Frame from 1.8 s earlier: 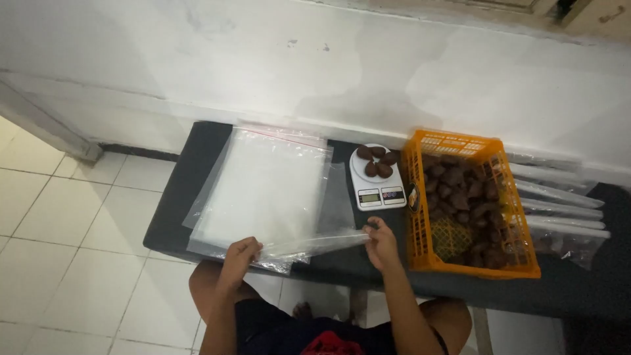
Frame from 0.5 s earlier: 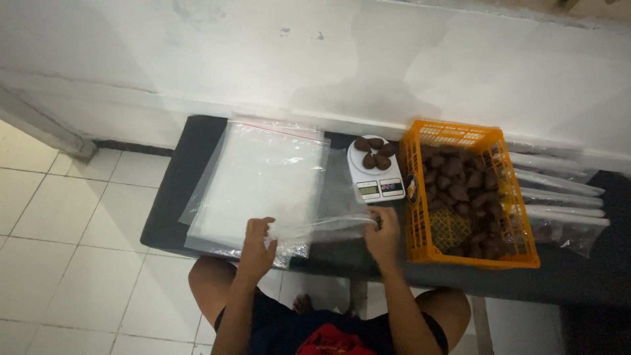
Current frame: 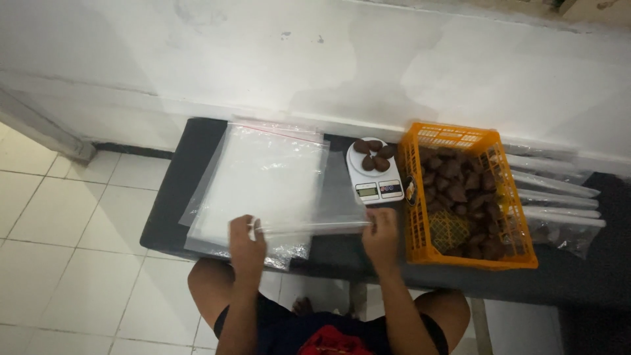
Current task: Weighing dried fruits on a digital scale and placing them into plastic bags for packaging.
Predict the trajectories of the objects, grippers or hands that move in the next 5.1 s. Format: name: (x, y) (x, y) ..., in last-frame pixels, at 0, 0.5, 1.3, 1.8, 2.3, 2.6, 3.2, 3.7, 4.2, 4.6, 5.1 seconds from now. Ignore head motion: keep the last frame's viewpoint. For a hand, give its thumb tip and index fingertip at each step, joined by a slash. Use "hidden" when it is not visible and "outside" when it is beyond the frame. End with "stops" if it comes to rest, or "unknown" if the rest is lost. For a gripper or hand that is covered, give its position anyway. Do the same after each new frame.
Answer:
clear plastic bag: (314, 212) (310, 216) (312, 213) (316, 213) (316, 213) (316, 221) (315, 211) (320, 212) (323, 221) (320, 225) (316, 215)
left hand: (256, 223)/(252, 217) (260, 239)/(259, 224) (258, 236)/(254, 234) (271, 232)/(266, 224) (275, 229)/(279, 228) (263, 232)/(262, 236) (258, 228)/(253, 222) (271, 238)/(265, 228) (292, 241)/(294, 234) (263, 238)/(260, 231) (267, 232)/(260, 226)
right hand: (371, 224)/(367, 216) (360, 229)/(355, 223) (367, 227)/(365, 224) (369, 223)/(371, 217) (362, 223)/(365, 215) (369, 222)/(373, 217) (365, 224)/(370, 215) (370, 222)/(372, 214) (354, 224)/(356, 217) (374, 222)/(377, 216) (367, 226)/(371, 214)

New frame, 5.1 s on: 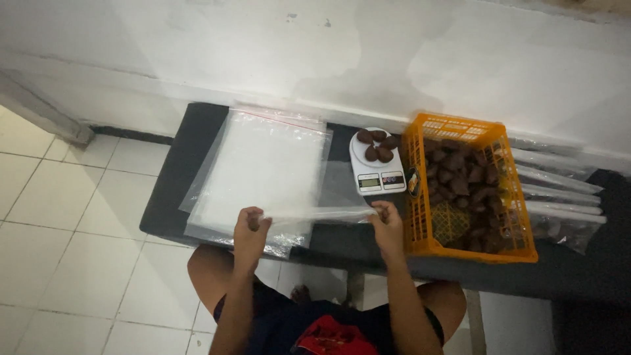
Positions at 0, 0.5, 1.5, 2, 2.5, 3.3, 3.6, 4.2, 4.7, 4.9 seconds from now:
clear plastic bag: (318, 205) (320, 201) (323, 221) (321, 207) (326, 207) (324, 172) (318, 210) (316, 213) (318, 212) (321, 215)
left hand: (269, 221)/(262, 215) (264, 213)/(262, 209) (265, 221)/(257, 215) (270, 214)/(261, 207) (269, 209)/(267, 200) (251, 171)/(246, 164) (269, 238)/(267, 219) (266, 230)/(265, 230) (277, 225)/(273, 221) (280, 228)/(288, 233)
right hand: (369, 217)/(374, 206) (378, 208)/(377, 202) (379, 212)/(384, 209) (372, 214)/(378, 203) (384, 217)/(381, 204) (395, 175)/(398, 169) (365, 223)/(363, 210) (366, 231)/(367, 224) (366, 217)/(366, 212) (366, 223)/(364, 212)

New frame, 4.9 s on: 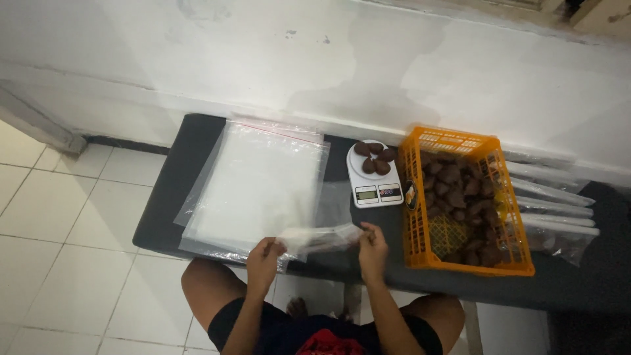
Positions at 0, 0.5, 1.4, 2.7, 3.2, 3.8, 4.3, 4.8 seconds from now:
clear plastic bag: (317, 229) (316, 230) (314, 223) (323, 237) (319, 229) (328, 224) (331, 225) (327, 230)
left hand: (276, 242)/(285, 247) (268, 248)/(263, 233) (253, 225)/(250, 219) (266, 235)/(267, 242) (267, 225)/(260, 218) (273, 230)/(271, 219) (286, 234)/(289, 228) (280, 234)/(279, 230)
right hand: (363, 237)/(361, 225) (360, 244)/(366, 220) (373, 224)/(371, 215) (382, 224)/(382, 219) (364, 238)/(374, 215) (380, 226)/(386, 218) (382, 225)/(381, 219) (385, 236)/(382, 227)

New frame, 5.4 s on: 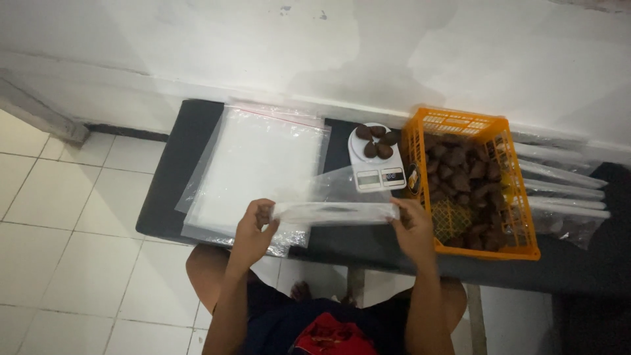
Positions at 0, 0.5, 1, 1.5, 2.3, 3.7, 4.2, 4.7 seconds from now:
clear plastic bag: (333, 205) (326, 209) (329, 200) (324, 208) (329, 207) (332, 226) (345, 208) (348, 222)
left hand: (277, 222)/(272, 206) (265, 217)/(264, 202) (259, 207)/(260, 196) (265, 222)/(258, 209) (272, 213)/(267, 206) (286, 235)/(274, 214) (277, 212)/(282, 196) (296, 229)/(306, 209)
right hand: (389, 214)/(390, 197) (387, 221)/(383, 213) (395, 203)/(399, 200) (384, 225)/(383, 209) (386, 216)/(389, 204) (378, 242)/(380, 215) (404, 216)/(405, 205) (395, 228)/(388, 215)

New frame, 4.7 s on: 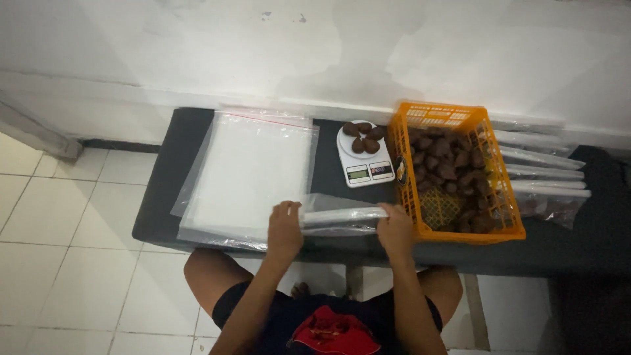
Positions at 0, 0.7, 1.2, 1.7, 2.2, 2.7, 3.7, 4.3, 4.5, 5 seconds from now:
clear plastic bag: (340, 216) (329, 214) (335, 217) (338, 220) (355, 226) (342, 218) (351, 225) (350, 215) (350, 210) (347, 208)
left hand: (290, 227)/(299, 207) (287, 211)/(287, 203) (286, 213)/(288, 210) (298, 208)/(299, 215) (311, 219)/(312, 216) (305, 207)/(299, 195) (341, 248)/(345, 242) (340, 226)/(337, 224) (340, 221)/(340, 206) (347, 221)/(349, 212)
right hand: (385, 219)/(378, 207) (368, 221)/(371, 208) (382, 215)/(382, 204) (384, 213)/(380, 222) (398, 215)/(401, 221) (382, 211)/(385, 220) (354, 234)/(351, 232) (362, 227)/(363, 205) (360, 235)/(360, 195) (361, 212)/(358, 202)

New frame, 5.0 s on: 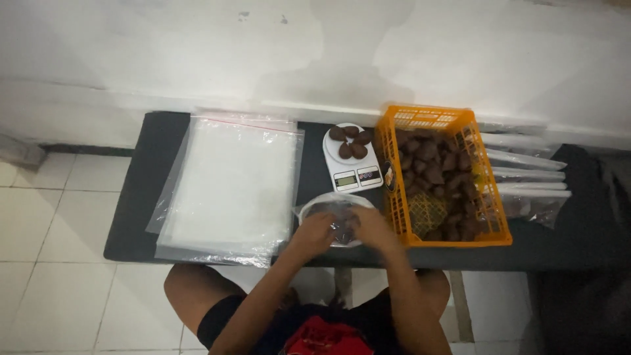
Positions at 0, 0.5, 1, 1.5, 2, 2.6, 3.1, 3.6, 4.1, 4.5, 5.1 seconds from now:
brown teardrop-shaped fruit: (359, 151) (357, 151) (350, 193) (327, 222) stops
brown teardrop-shaped fruit: (345, 151) (345, 151) (345, 151) (345, 151) (344, 152) (357, 175) (343, 222) (336, 215) stops
left hand: (335, 232)/(336, 221) (283, 243)/(280, 227) (285, 252)/(277, 228) (283, 248)/(278, 229) (283, 248)/(278, 229) (279, 244)/(278, 229) (285, 252)/(279, 230) (287, 250)/(279, 230) (291, 227)/(279, 213) (334, 188)/(328, 173) (333, 146)/(338, 135)
right hand: (350, 224)/(346, 213) (360, 155)/(362, 154) (346, 204)/(354, 193) (328, 224)/(333, 213) (343, 169)/(347, 147) (350, 181)/(357, 164) (337, 222)/(347, 218) (352, 223)/(349, 215) (345, 228)/(358, 208) (359, 222)/(378, 207) (359, 218)/(377, 205)

